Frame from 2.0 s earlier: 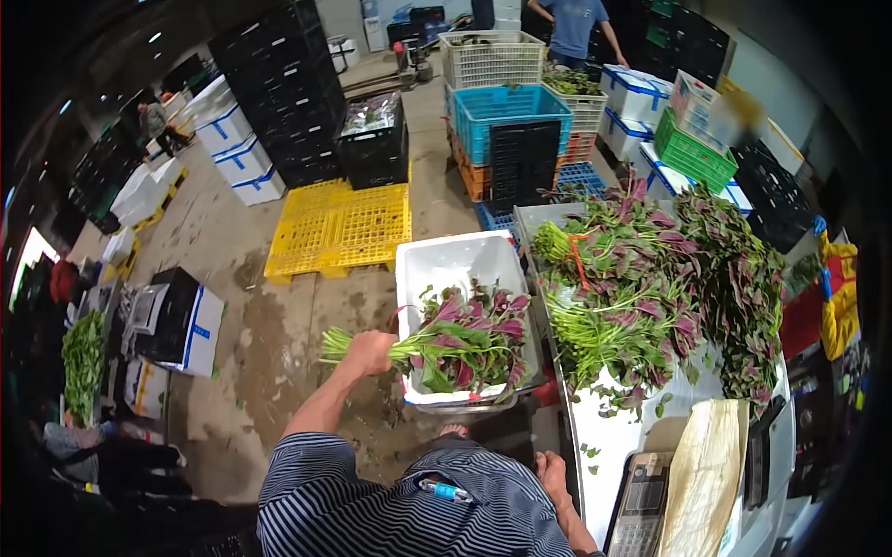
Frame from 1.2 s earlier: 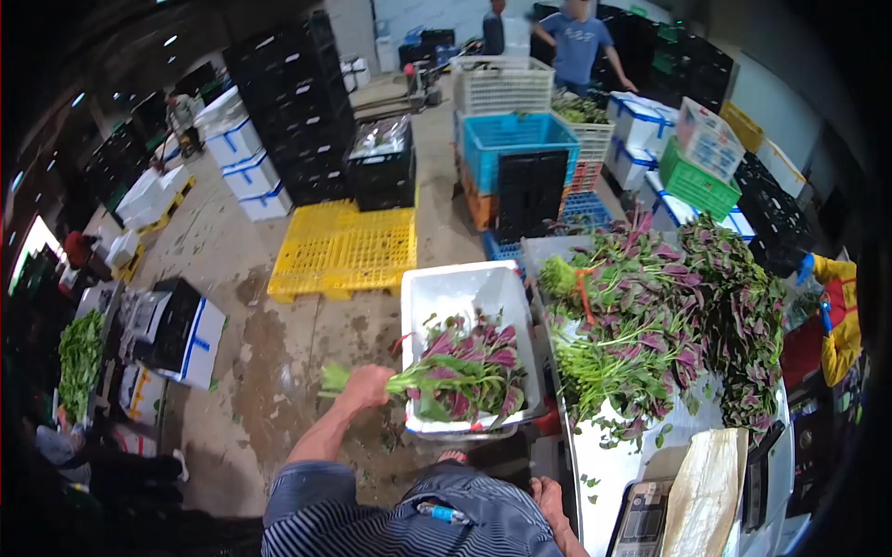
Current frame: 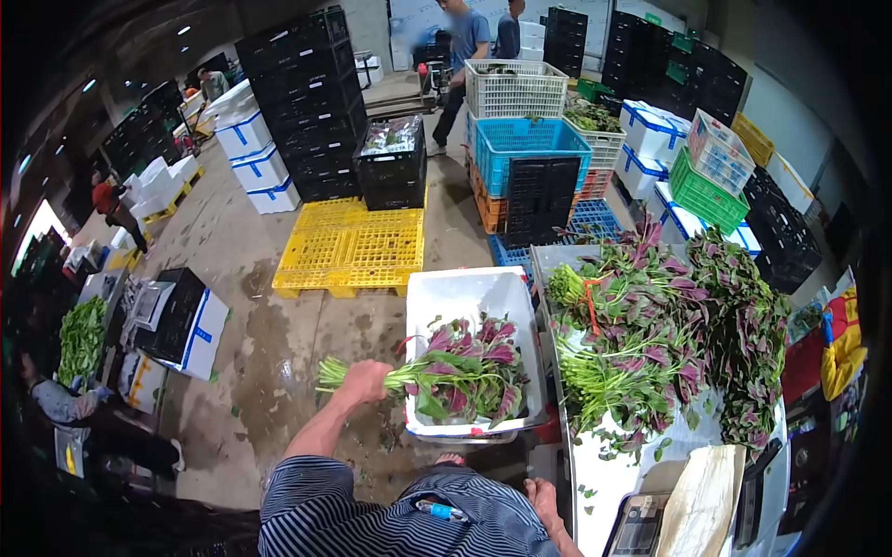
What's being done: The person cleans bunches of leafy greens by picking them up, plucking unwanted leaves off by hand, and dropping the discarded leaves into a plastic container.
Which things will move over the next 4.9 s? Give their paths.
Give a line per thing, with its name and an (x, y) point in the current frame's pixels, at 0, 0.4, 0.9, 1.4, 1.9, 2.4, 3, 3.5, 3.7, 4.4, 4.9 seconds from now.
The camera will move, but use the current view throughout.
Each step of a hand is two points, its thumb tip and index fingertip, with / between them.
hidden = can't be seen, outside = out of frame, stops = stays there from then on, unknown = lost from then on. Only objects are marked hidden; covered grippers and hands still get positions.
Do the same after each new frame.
bunch of purple-green amaranth: hidden hidden hidden (427, 379) (424, 377) (427, 377) (434, 376) (440, 370) stops
right hand: (529, 480)/(531, 491) (529, 479)/(530, 489) (528, 479)/(529, 489) (525, 481)/(527, 490) (521, 480)/(523, 481) (524, 480)/(526, 489) (529, 477)/(529, 484) (528, 481)/(531, 474) (528, 482)/(532, 478) (546, 499)/(550, 504) (561, 497)/(559, 502)

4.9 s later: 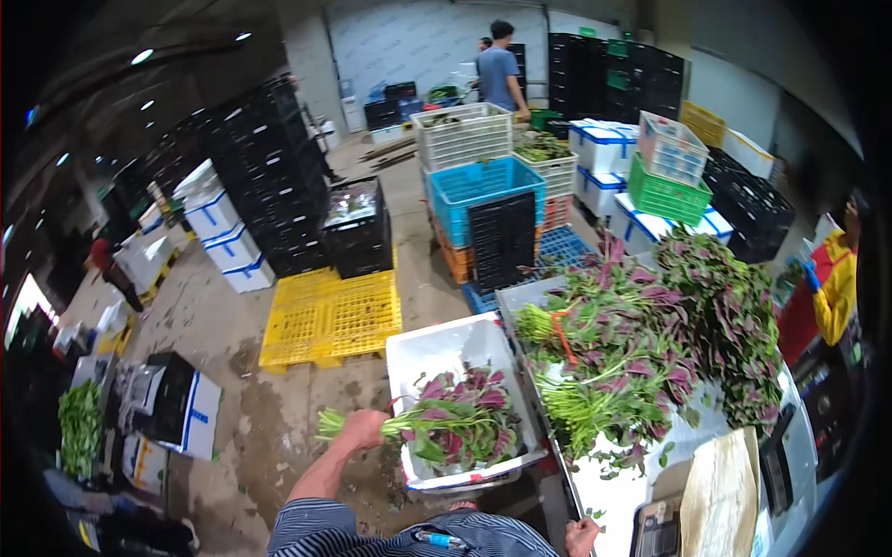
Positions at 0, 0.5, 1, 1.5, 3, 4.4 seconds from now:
bunch of purple-green amaranth: (425, 423) (422, 422) (418, 427) (421, 424) (433, 430) (449, 423)
left hand: (380, 435)/(382, 430) (378, 437)/(381, 432) (374, 437)/(378, 430) (372, 440)/(374, 433) (384, 435)/(386, 427) (400, 431)/(400, 424)
right hand: (571, 523)/(570, 528) (572, 510)/(581, 509) (702, 434)/(730, 398) unknown

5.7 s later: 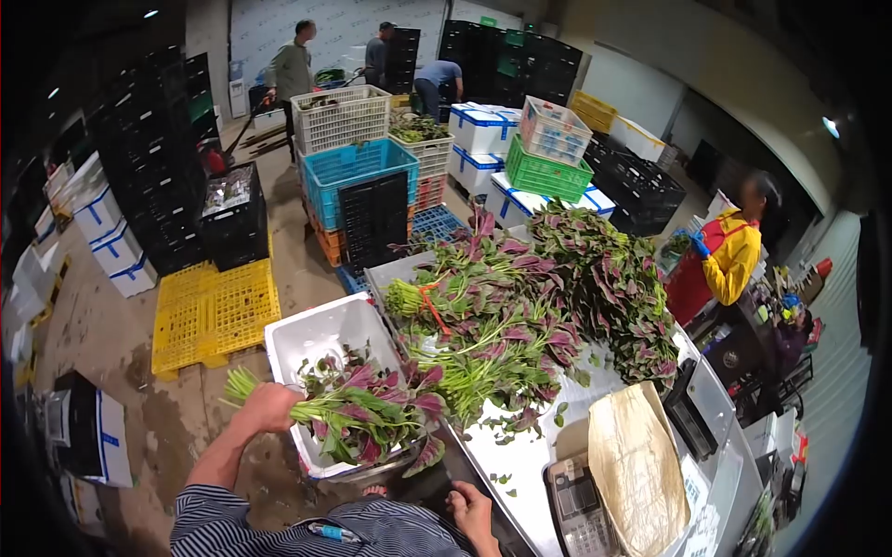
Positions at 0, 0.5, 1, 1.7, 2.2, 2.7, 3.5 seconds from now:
bunch of purple-green amaranth: (346, 414) (333, 390) (316, 373) (325, 363) (333, 361) (334, 362) (343, 352)
left hand: (290, 417)/(294, 407) (259, 391)/(269, 382) (241, 375)/(245, 362) (243, 362)/(248, 350) (250, 360)/(261, 347) (248, 361)/(264, 347) (262, 344)/(266, 335)
right hand: (455, 493)/(454, 485) (446, 498)/(447, 486) stops

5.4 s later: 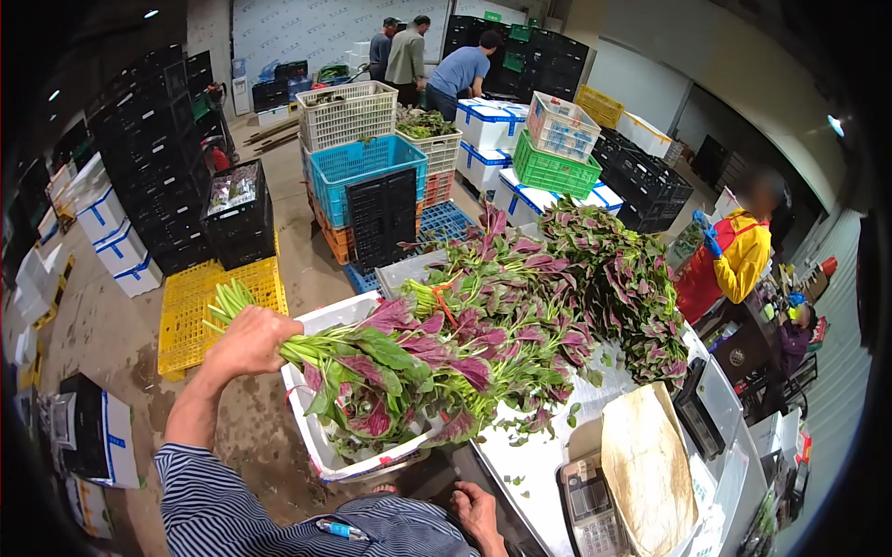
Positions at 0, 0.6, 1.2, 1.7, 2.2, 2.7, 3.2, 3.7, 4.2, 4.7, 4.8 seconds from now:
bunch of purple-green amaranth: (362, 355) (379, 328) (404, 315) (398, 328) (399, 332) (387, 333) (372, 344) (388, 370) (383, 378) (348, 388) (339, 390)
left hand: (280, 349)/(288, 341) (293, 310)/(306, 302) (307, 287)/(317, 281) (306, 287)/(314, 277) (317, 287)/(323, 278) (303, 296)/(302, 282) (293, 315)/(288, 302) (299, 330)/(292, 317) (303, 338)/(300, 328) (269, 358)/(267, 351) (263, 363)/(261, 357)

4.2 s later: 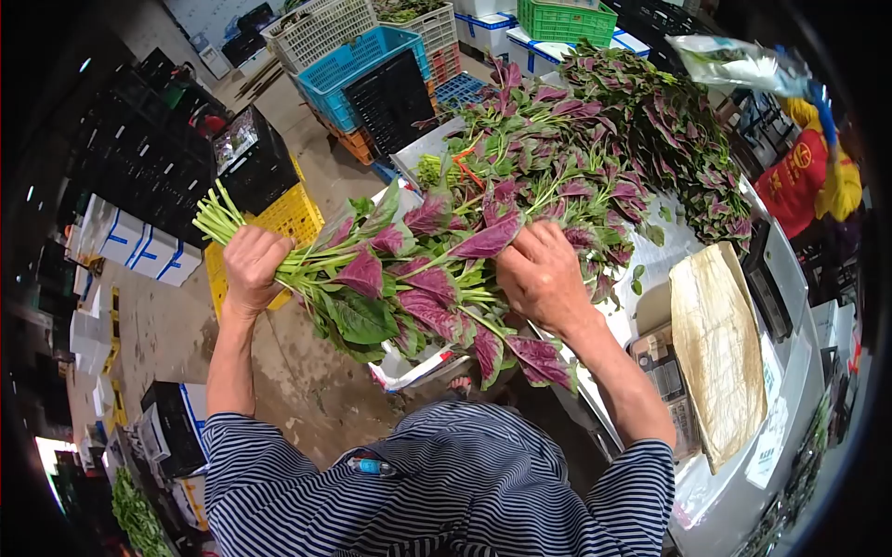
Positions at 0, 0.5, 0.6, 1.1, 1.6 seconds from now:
bunch of purple-green amaranth: (387, 274) (359, 295) (352, 300) (319, 315) (240, 237)
left hand: (295, 256)/(285, 246) (272, 289)/(266, 283) (270, 297)/(264, 291) (241, 324)/(235, 315) (227, 317)/(222, 310)
right hand: (507, 268)/(503, 258) (452, 296)/(452, 286) (444, 294)/(444, 288) (446, 256)/(448, 254) (432, 271)/(432, 263)

